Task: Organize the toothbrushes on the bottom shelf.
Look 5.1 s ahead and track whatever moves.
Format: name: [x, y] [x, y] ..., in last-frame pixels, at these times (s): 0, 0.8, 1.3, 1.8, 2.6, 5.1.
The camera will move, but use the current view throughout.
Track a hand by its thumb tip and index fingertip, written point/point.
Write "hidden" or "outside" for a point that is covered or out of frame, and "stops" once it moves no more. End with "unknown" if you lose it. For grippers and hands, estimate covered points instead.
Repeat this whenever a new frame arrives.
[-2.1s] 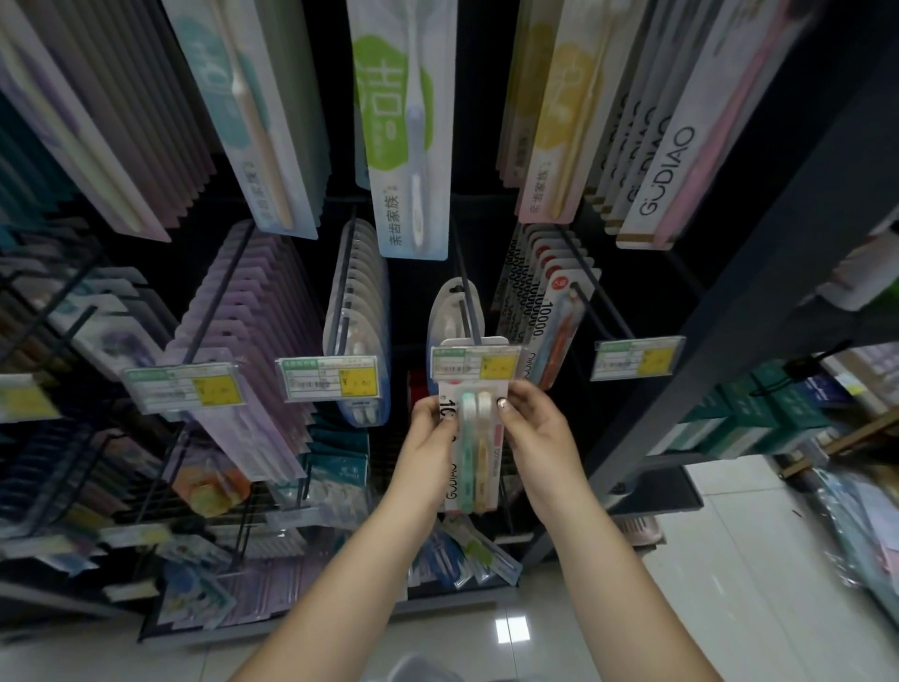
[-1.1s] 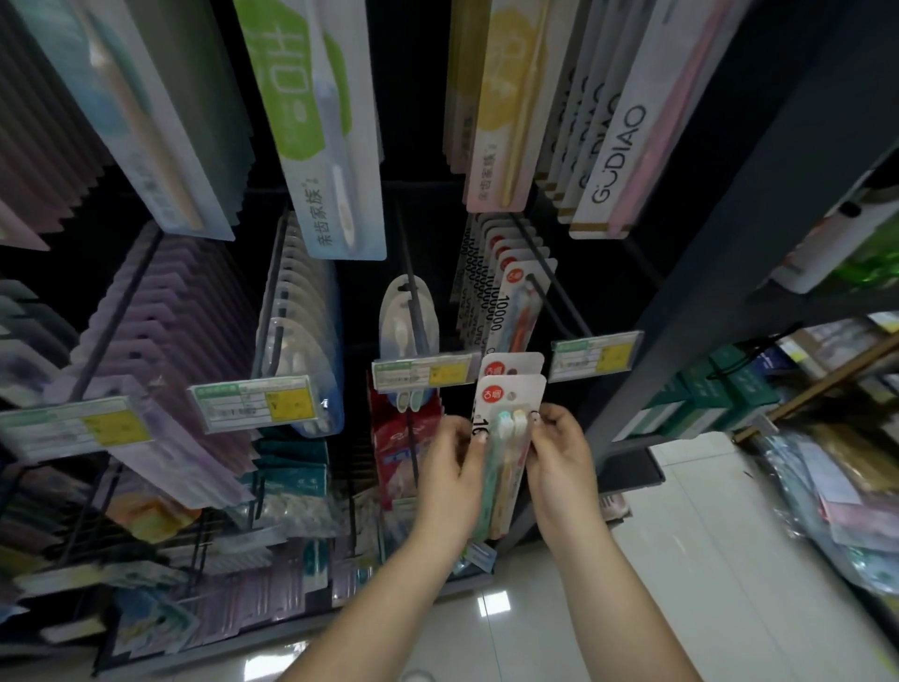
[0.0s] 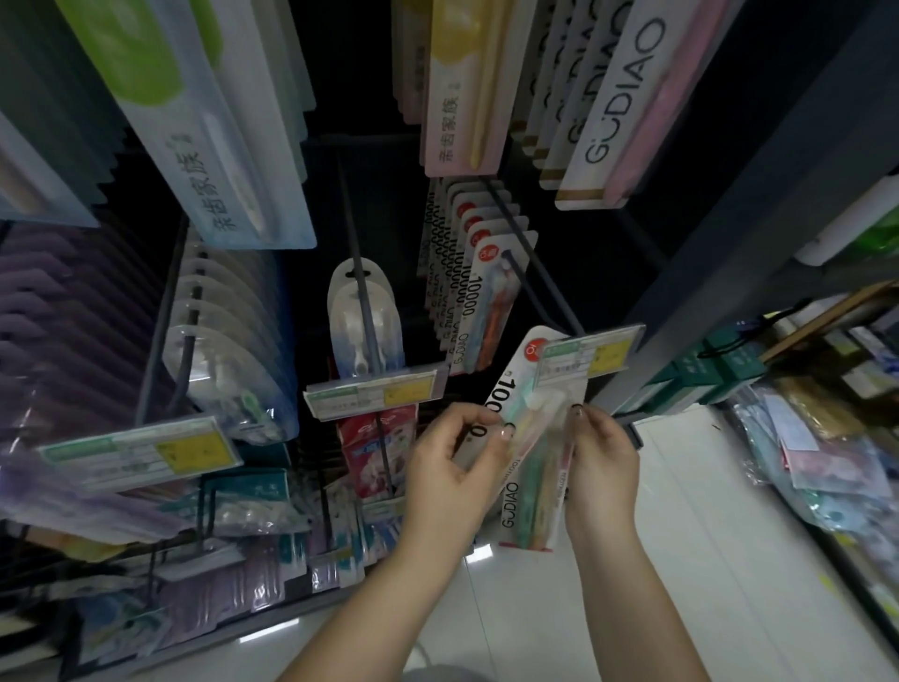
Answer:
GUDIAO twin toothbrush pack: [517, 408] [542, 421] [534, 464] [538, 447] [503, 339] hidden
GUDIAO twin toothbrush pack: [537, 475] [548, 467] hidden hidden [556, 443] [496, 341]
left hand: [506, 427]/[507, 421] [533, 419]/[531, 413] [542, 413]/[533, 403] [547, 401]/[531, 394] [489, 349]/[484, 355] [451, 392]/[439, 367]
right hand: [575, 406]/[566, 398] [566, 397]/[553, 395] [559, 402]/[548, 403] [557, 405]/[551, 403] [596, 403]/[585, 396] [545, 331]/[536, 318]

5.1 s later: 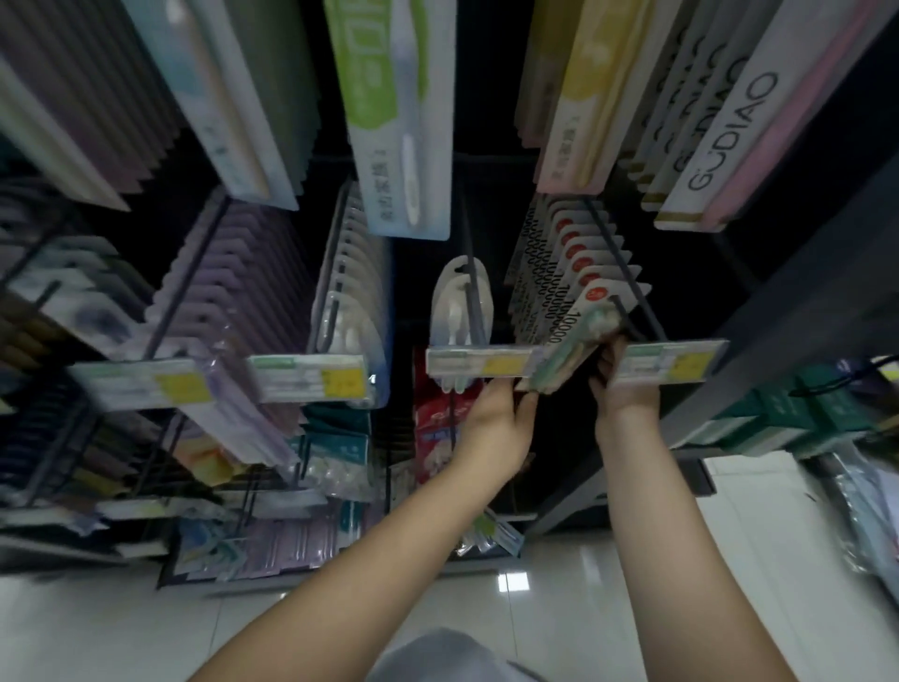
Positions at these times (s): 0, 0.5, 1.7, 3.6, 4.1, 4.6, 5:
oval blue and white toothbrush pack: [459, 326] [459, 326] [460, 426] [356, 393] [353, 385] stops
oval blue and white toothbrush pack: hidden hidden [448, 314] [448, 314] [450, 316] [453, 319] [447, 349]
left hand: [528, 385]/[519, 362] [424, 364]/[416, 335] [427, 383]/[442, 386] [316, 386]/[310, 351] [312, 371]/[317, 358] [319, 385]/[313, 346] [321, 385]/[315, 371]
right hand: [624, 344]/[617, 332] [508, 331]/[495, 319] [494, 385]/[485, 375] [377, 350]/[372, 346] unknown

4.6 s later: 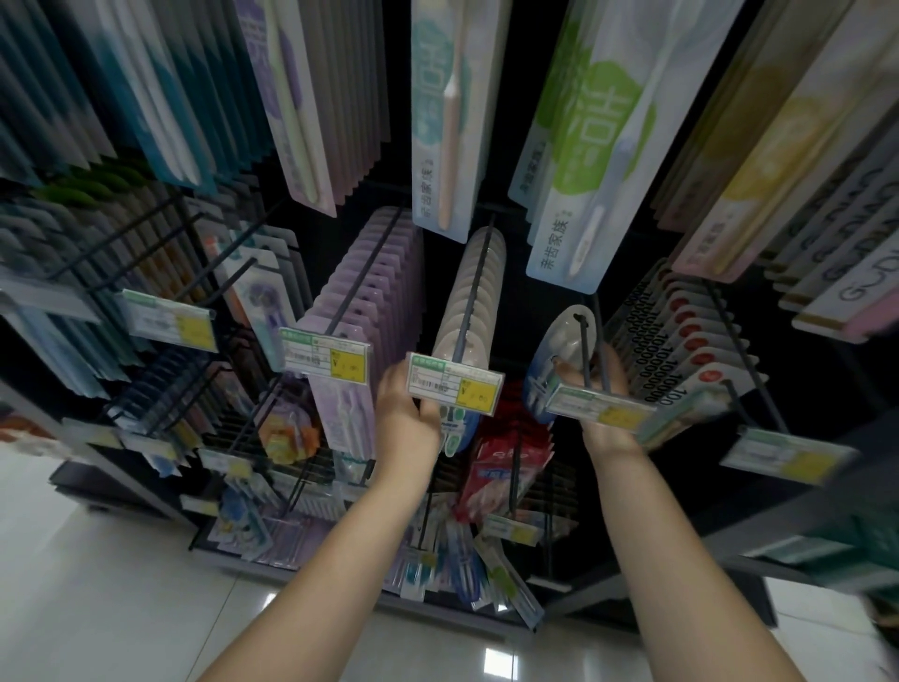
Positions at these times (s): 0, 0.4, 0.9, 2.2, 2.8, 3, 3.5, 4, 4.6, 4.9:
oval blue and white toothbrush pack: [559, 363] [545, 389] [532, 442] [443, 453] [445, 442] [449, 423] [449, 407] stops
left hand: [427, 392]/[434, 356] [430, 392]/[424, 379] [432, 405]/[430, 391] [417, 400]/[417, 407] [424, 394]/[424, 386] [422, 399]/[427, 390] [365, 425]/[370, 417] [222, 399]/[224, 394] [67, 377]/[74, 374] [55, 348]/[2, 327]
right hand: [559, 347]/[567, 339] [574, 379]/[568, 367] [558, 431]/[566, 414] [443, 413]/[448, 390] [446, 404]/[468, 386] [452, 404]/[480, 389] [456, 439]/[483, 440] [329, 471]/[325, 471] [228, 427]/[222, 430] [205, 397]/[200, 401]

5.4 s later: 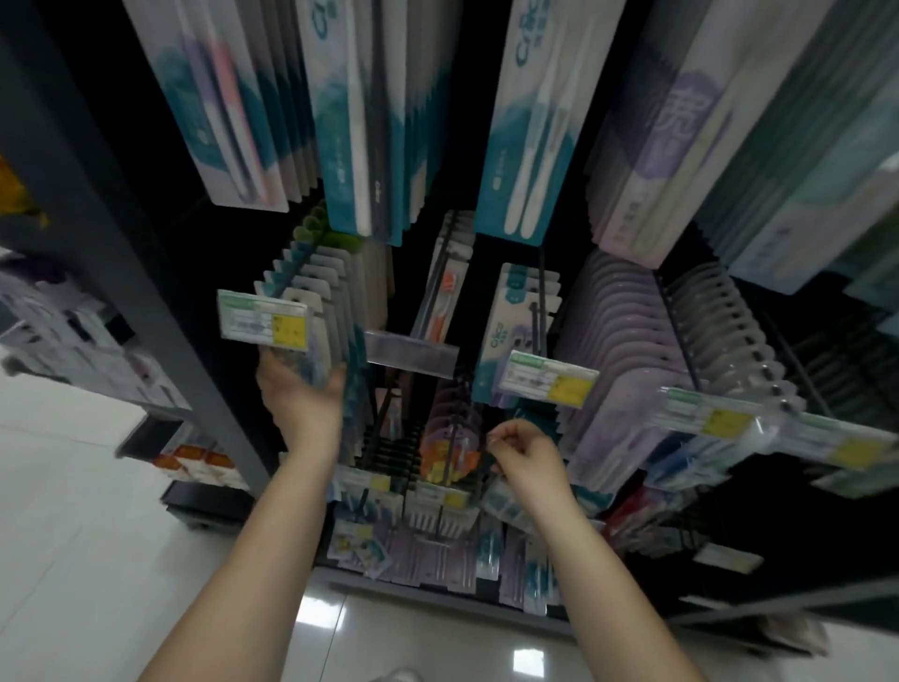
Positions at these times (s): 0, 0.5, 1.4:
left hand: [342, 357]/[274, 336] [496, 443]/[473, 415] [694, 477]/[684, 431]
right hand: [492, 437]/[487, 439] [539, 435]/[536, 424] [726, 489]/[720, 477]

